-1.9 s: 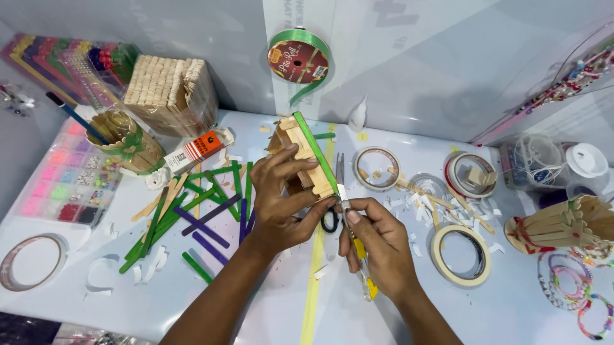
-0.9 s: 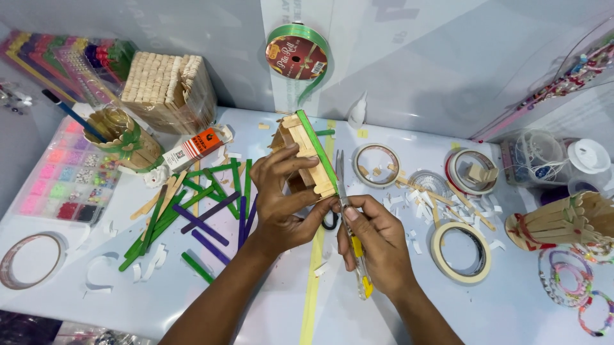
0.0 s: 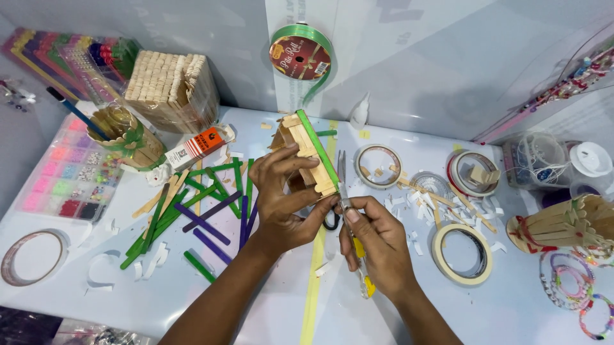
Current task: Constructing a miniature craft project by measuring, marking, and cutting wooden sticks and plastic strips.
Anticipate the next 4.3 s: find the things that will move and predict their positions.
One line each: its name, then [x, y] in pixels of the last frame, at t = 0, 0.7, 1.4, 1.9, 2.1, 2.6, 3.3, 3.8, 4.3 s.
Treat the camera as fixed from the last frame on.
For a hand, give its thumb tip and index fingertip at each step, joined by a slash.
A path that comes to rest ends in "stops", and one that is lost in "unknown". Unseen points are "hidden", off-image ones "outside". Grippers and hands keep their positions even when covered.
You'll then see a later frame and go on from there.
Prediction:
wooden craft-stick box with green trim: [306, 156] [307, 159] [306, 159] [312, 162] [313, 166] [324, 187] [339, 197] [343, 207] [340, 231]
yellow utility knife: [357, 244] [358, 243] [358, 243] [362, 242] [365, 230] [377, 206] [375, 197] [374, 222] [373, 230]
left hand: [338, 194]/[320, 203] [338, 192]/[325, 203] [334, 190]/[320, 208] [343, 194]/[325, 203] [341, 197]/[322, 201] [341, 204]/[327, 206] [337, 219]/[332, 216] [328, 193]/[329, 170] [348, 196]/[355, 194]
right hand: [350, 213]/[336, 212] [351, 209]/[336, 209] [351, 208]/[337, 209] [357, 210]/[342, 208] [365, 205]/[351, 205] [351, 207]/[358, 181] [329, 236]/[380, 152] [350, 220]/[360, 163] [352, 224]/[347, 173]

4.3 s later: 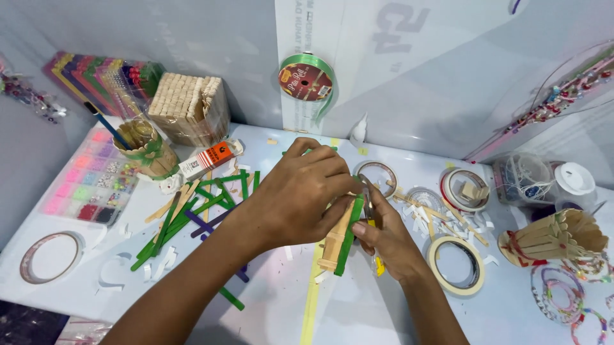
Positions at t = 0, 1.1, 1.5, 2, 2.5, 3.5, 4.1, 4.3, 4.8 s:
wooden craft-stick box with green trim: [342, 228] [349, 208] [348, 207] [354, 199] [354, 201] [351, 206] [352, 201] [344, 188] [299, 163]
yellow utility knife: [372, 230] [378, 219] [379, 217] [382, 214] [381, 213] [374, 221] [380, 206] [381, 203] [388, 184]
left hand: [350, 194]/[357, 193] [352, 187]/[348, 186] [349, 188]/[351, 182] [350, 189]/[349, 188] [345, 190]/[345, 188] [353, 200]/[353, 194] [347, 206]/[348, 201] [342, 207]/[338, 204] [316, 201]/[316, 201]
right hand: [353, 223]/[350, 180] [358, 214]/[375, 177] [353, 212]/[379, 174] [345, 211]/[384, 164] [356, 208]/[384, 172] [358, 222]/[376, 165] [341, 230]/[389, 164] [342, 233]/[393, 163] [392, 195]/[392, 177]

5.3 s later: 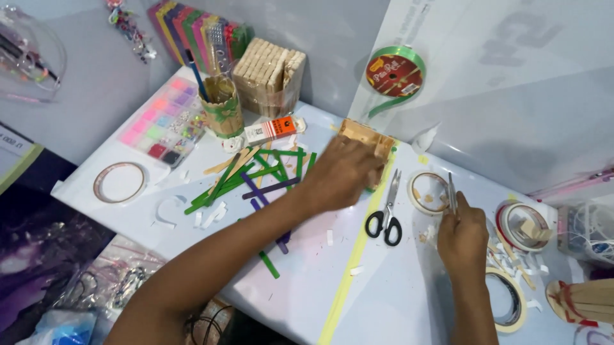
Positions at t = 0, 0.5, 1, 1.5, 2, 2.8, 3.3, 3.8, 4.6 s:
dark purple craft stick: [271, 189] [281, 184] [318, 176] [355, 199] [377, 197] [376, 238] [371, 257] stops
clear plastic stencil ruler: [219, 61] [219, 61] [219, 61] [219, 61] [219, 61] [219, 61] [217, 61] [215, 34] [295, 43]
left hand: [369, 178]/[379, 166] [276, 192]/[273, 184] [307, 175]/[306, 178] [357, 207]/[347, 176] [351, 186]/[364, 176] [359, 227]/[358, 224] [217, 32]/outside outside outside
right hand: [455, 214]/[462, 194] [435, 213]/[450, 194] [396, 210]/[397, 199] [390, 211]/[371, 217] [410, 208]/[402, 206] [400, 247]/[407, 262] [398, 265]/[410, 274] [400, 260]/[412, 269] [395, 264]/[404, 263]

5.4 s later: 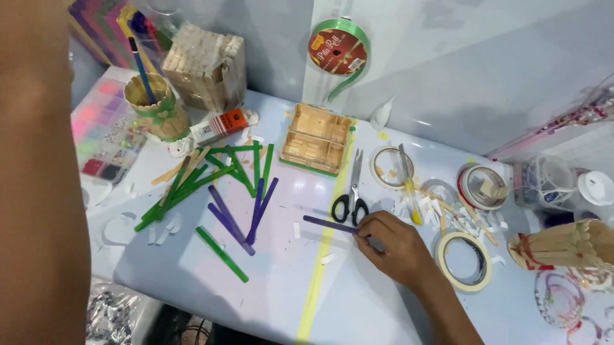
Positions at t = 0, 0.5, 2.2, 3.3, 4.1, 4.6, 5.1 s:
purple craft stick with white tape: [256, 208] [256, 208] [256, 208] hidden [268, 176] [326, 178] [317, 182]
cream tape roll: [463, 261] [463, 261] [472, 245] [375, 211] [454, 254] stops
left hand: outside outside [103, 41]/[99, 47] [271, 192]/[268, 187] [279, 162]/[277, 156] [333, 162]/[327, 157] [317, 139]/[317, 134]
right hand: [355, 236]/[360, 238] [395, 227]/[396, 221] [439, 256]/[449, 255] [394, 243]/[389, 226] [452, 281]/[450, 275] [323, 220]/[325, 210] [323, 221]/[328, 228]

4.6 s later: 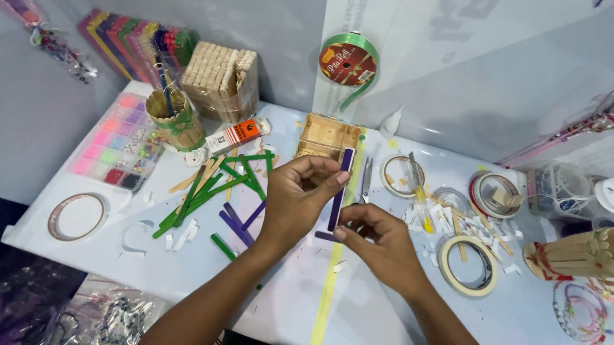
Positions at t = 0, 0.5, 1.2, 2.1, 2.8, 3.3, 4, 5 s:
purple craft stick with white tape: [340, 190] [331, 193] [331, 170] [325, 168] [317, 159] stops
black-handled scissors: [366, 192] [366, 192] [366, 192] [371, 200] [350, 213] [348, 217] stops
left hand: [346, 174]/[340, 169] [330, 152]/[330, 147] [333, 171]/[332, 166] [325, 170]/[323, 165] [317, 163]/[316, 165] stops
right hand: [336, 231]/[337, 221] [336, 231]/[341, 239] [370, 213]/[370, 211] [367, 217]/[378, 211] [348, 242]/[343, 215] [349, 245]/[340, 219] [348, 245]/[340, 220] [348, 246]/[345, 214]

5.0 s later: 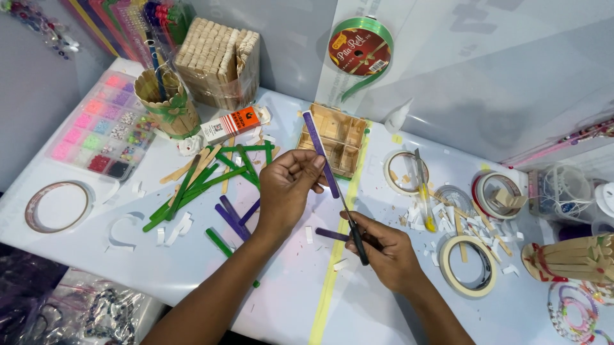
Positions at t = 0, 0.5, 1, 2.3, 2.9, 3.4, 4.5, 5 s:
purple craft stick with white tape: [321, 155] [323, 157] [333, 171] [331, 170] [332, 170] [335, 183] [343, 193] [343, 194]
left hand: [322, 160]/[322, 159] [324, 162]/[324, 160] [333, 173]/[332, 175] [331, 173]/[330, 173] [332, 175]/[331, 171] [329, 174]/[330, 173] [339, 183]/[335, 188] [339, 183]/[337, 190]

